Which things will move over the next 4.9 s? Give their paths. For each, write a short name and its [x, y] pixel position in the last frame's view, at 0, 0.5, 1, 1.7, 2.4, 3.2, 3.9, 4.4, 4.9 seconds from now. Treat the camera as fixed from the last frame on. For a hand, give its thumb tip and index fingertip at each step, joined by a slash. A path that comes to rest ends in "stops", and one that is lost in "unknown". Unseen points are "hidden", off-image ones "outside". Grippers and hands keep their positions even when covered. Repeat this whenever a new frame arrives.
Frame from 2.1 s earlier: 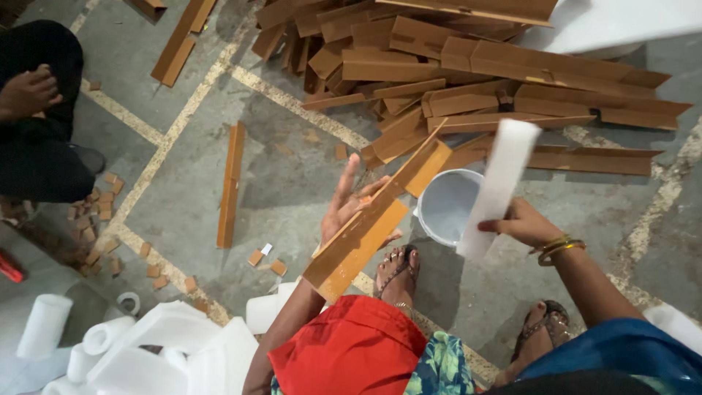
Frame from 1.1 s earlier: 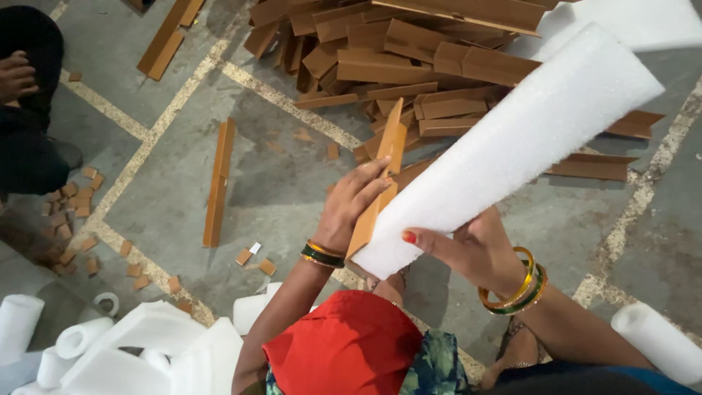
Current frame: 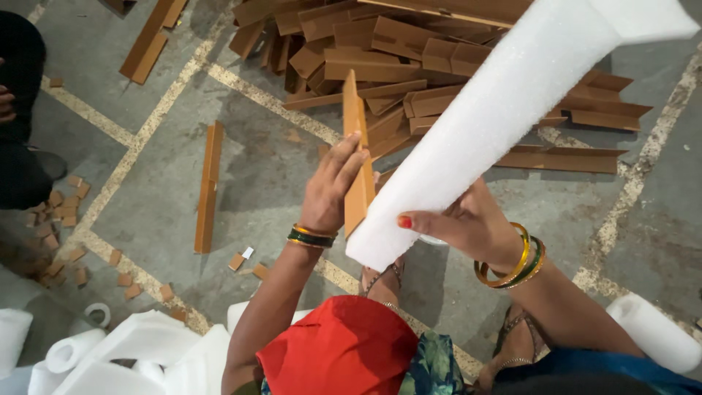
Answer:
long white foam strip: [483, 126] [504, 127] [523, 160] [499, 160] [497, 162] [540, 189] [588, 186] [612, 195] [605, 205]
notched brown cardboard angle strip: [356, 159] [380, 175] [224, 163] [140, 247] [164, 228] [164, 228] [164, 228] hidden hidden
left hand: [368, 177]/[364, 150] [373, 191]/[382, 165] [232, 172]/[196, 167] [160, 244]/[161, 246] [216, 239]/[203, 248] [293, 180]/[278, 171] [396, 207]/[379, 152] [396, 206]/[375, 167] [411, 220]/[428, 250]
right hand: [409, 227]/[403, 193] [427, 189]/[435, 159] [494, 185]/[501, 174] [506, 161]/[498, 156] [506, 159]/[499, 155] [503, 206]/[509, 194] [544, 210]/[552, 199] [555, 218]/[565, 202] [552, 225]/[562, 210]

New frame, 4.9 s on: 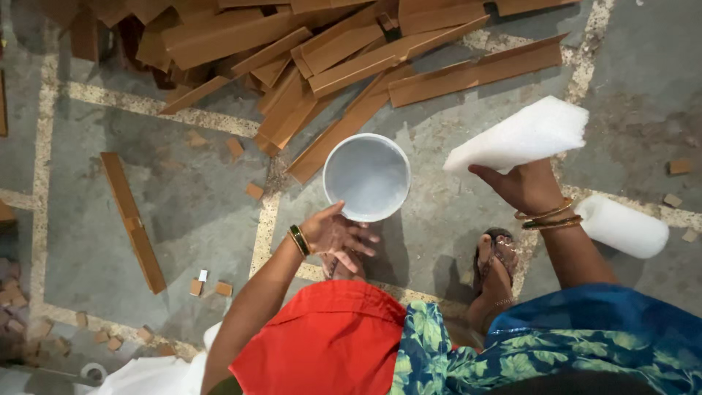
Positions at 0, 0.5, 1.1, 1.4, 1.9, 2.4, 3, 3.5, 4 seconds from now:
long white foam strip: [519, 136] [516, 139] [521, 135] [534, 131] [551, 133] [554, 133] [478, 120] [478, 139] [392, 164]
notched brown cardboard angle strip: [287, 111] [287, 111] [287, 111] [287, 111] [287, 111] [296, 121] [283, 210] [310, 208] [280, 210]
left hand: [340, 199]/[370, 218] [313, 203]/[291, 187] [325, 190]/[311, 147] [324, 224]/[325, 176] [267, 125]/[234, 123] [266, 147]/[257, 149] [257, 267]/[227, 246] [296, 202]/[295, 191] [274, 210]/[279, 205]
right hand: [471, 171]/[479, 151] [470, 170]/[477, 152] [475, 172]/[480, 152] [477, 167]/[488, 146] [483, 168]/[495, 145] [484, 169]/[496, 144] [427, 156]/[436, 138] [416, 176]/[427, 155] [359, 198]/[363, 178]

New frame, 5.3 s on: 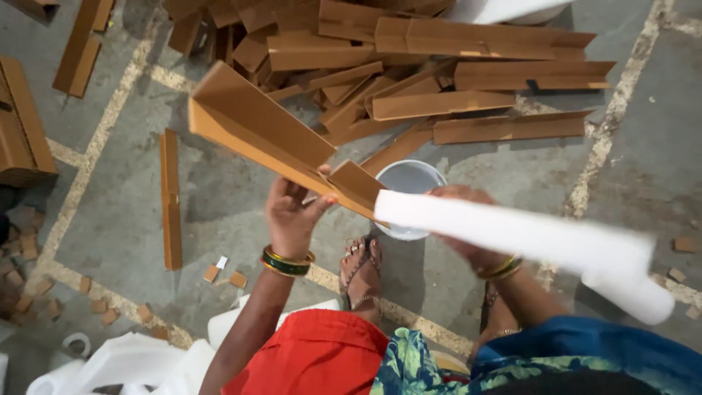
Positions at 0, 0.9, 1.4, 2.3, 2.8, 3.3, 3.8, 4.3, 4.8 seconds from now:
long white foam strip: [510, 233] [440, 271] [442, 255] [428, 266] [437, 258] [435, 275] [473, 250] [453, 221] [451, 158]
notched brown cardboard angle strip: [302, 156] [314, 180] [294, 176] [292, 174] [274, 186] [269, 190] [236, 181] [238, 184] [251, 164]
left hand: [333, 198]/[312, 170] [351, 209]/[343, 197] [323, 199]/[311, 188] [323, 202]/[310, 185] [299, 206]/[285, 189] [277, 216]/[274, 198] [239, 203]/[228, 184] [242, 200]/[230, 182] [272, 186]/[263, 170]
right hand: [436, 224]/[442, 201] [399, 229]/[415, 205] [410, 209]/[421, 199] [396, 215]/[403, 207] [415, 209]/[421, 202] [408, 221]/[420, 215] [440, 205]/[439, 195] [424, 203]/[423, 190] [425, 201]/[430, 189]

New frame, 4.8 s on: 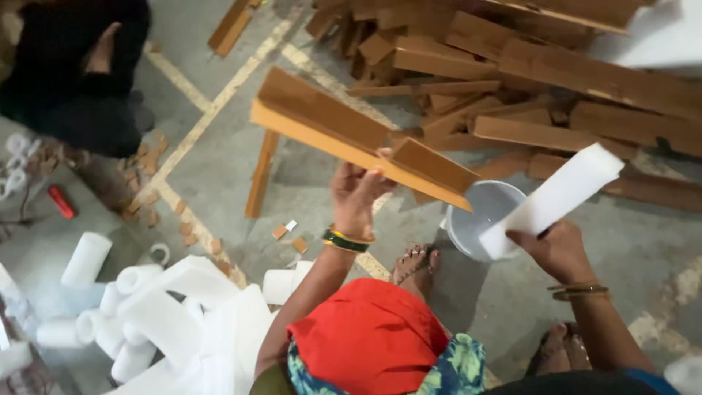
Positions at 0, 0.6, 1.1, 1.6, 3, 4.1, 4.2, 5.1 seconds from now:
long white foam strip: [554, 200] [573, 204] [594, 189] [591, 205] [576, 174] [607, 204] [609, 198] [546, 204]
notched brown cardboard angle strip: [367, 145] [367, 148] [396, 191] [397, 183] [409, 167] [375, 186] [374, 182] [362, 160]
left hand: [375, 171]/[372, 154] [386, 179]/[377, 167] [425, 224]/[419, 212] [426, 225]/[422, 208] [434, 214]/[435, 186] [407, 215]/[384, 161] [400, 212]/[392, 176] [353, 179]/[354, 159]
right hand: [510, 234]/[518, 224] [550, 214]/[537, 205] [510, 215]/[508, 202] [499, 230]/[507, 209] [505, 207]/[516, 188] [491, 225]/[501, 209] [500, 221]/[510, 209] [509, 244]/[522, 226]

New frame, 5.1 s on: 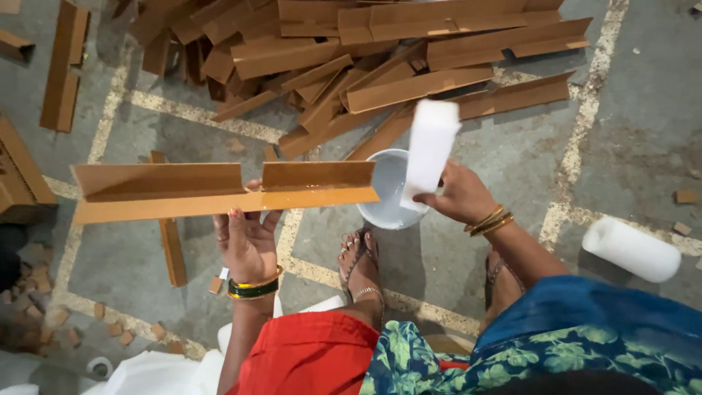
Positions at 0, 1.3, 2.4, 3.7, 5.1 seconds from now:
long white foam strip: [430, 154] [409, 254] [418, 241] [554, 170] [432, 276]
notched brown cardboard angle strip: [236, 191] [340, 139] [325, 128] [332, 159] [336, 167]
left hand: [234, 214]/[227, 193] [366, 207]/[349, 163] [356, 202]/[332, 156] [353, 209]/[339, 168] [349, 225]/[331, 172]
right hand: [416, 203]/[420, 181] [376, 216]/[385, 200] [364, 192]/[366, 171] [396, 176]/[403, 141] [375, 222]/[368, 203]

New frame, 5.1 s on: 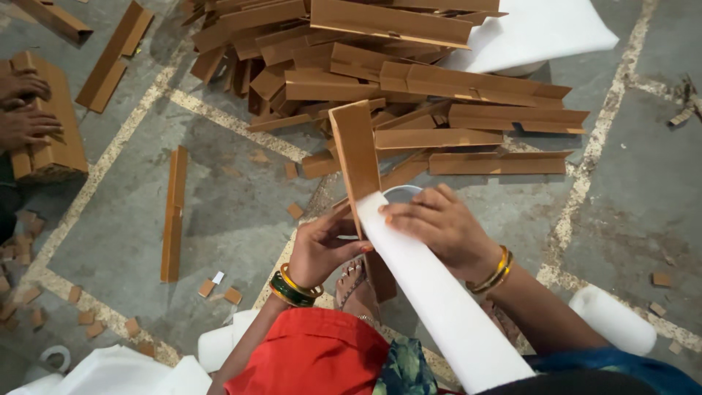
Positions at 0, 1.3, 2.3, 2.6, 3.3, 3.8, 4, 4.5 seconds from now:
long white foam strip: [441, 298] [492, 159] [408, 238] [416, 211] [448, 181] [457, 156] [462, 157] [477, 183]
notched brown cardboard angle strip: [362, 192] [371, 243] [269, 209] [261, 233] [292, 244] [334, 249] [340, 243] [331, 216]
left hand: [363, 246]/[356, 196] [355, 236]/[351, 209] [298, 225]/[290, 213] [280, 256]/[263, 232] [332, 244]/[305, 205] [342, 233]/[325, 208] [338, 225]/[327, 202] [320, 213]/[313, 185]
right hand: [394, 244]/[392, 224] [403, 223]/[407, 195] [405, 234]/[399, 222] [410, 253]/[407, 235] [420, 213]/[415, 193] [379, 213]/[383, 187] [379, 220]/[382, 189] [399, 255]/[398, 214]

